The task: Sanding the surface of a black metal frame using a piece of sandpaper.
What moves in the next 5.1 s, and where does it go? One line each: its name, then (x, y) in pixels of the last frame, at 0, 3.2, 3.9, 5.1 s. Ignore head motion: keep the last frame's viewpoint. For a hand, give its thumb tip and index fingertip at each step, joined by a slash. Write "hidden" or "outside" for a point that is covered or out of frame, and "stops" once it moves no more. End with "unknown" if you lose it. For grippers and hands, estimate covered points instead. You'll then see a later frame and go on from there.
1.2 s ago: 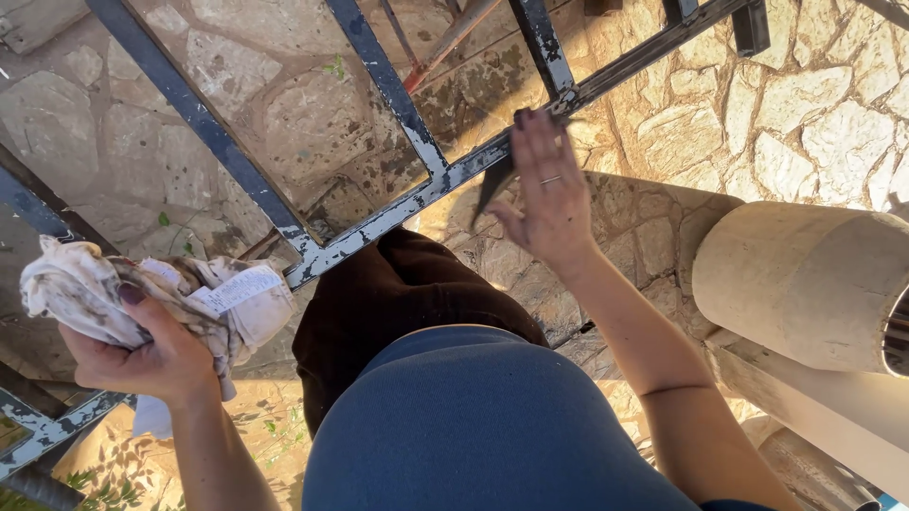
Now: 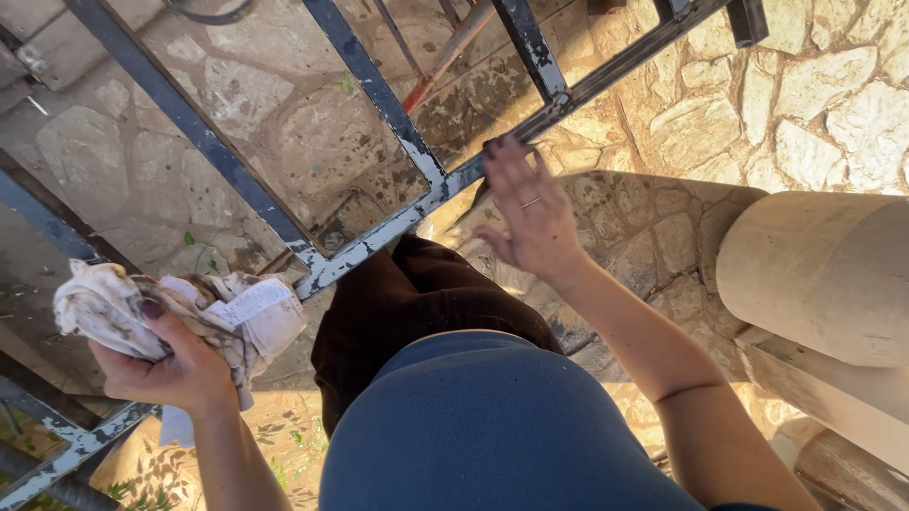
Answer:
dark sheet of sandpaper: (487, 182) hidden (654, 48) (554, 81)
stained white rag: (185, 324) (203, 307) (238, 300) (133, 318)
left hand: (144, 304)/(104, 287) (172, 295)/(117, 295) (223, 290)/(189, 281) (26, 307)/(17, 309)

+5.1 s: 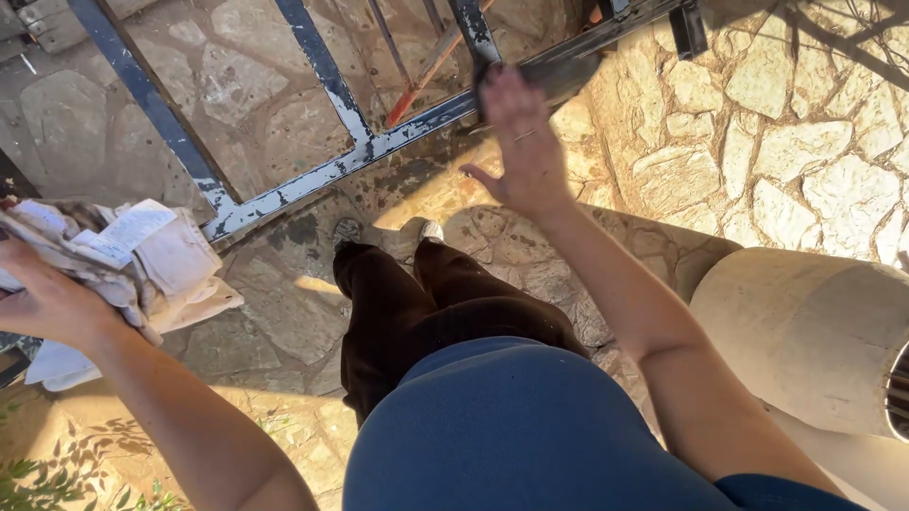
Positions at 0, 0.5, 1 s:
dark sheet of sandpaper: (551, 80) (526, 100) (568, 89)

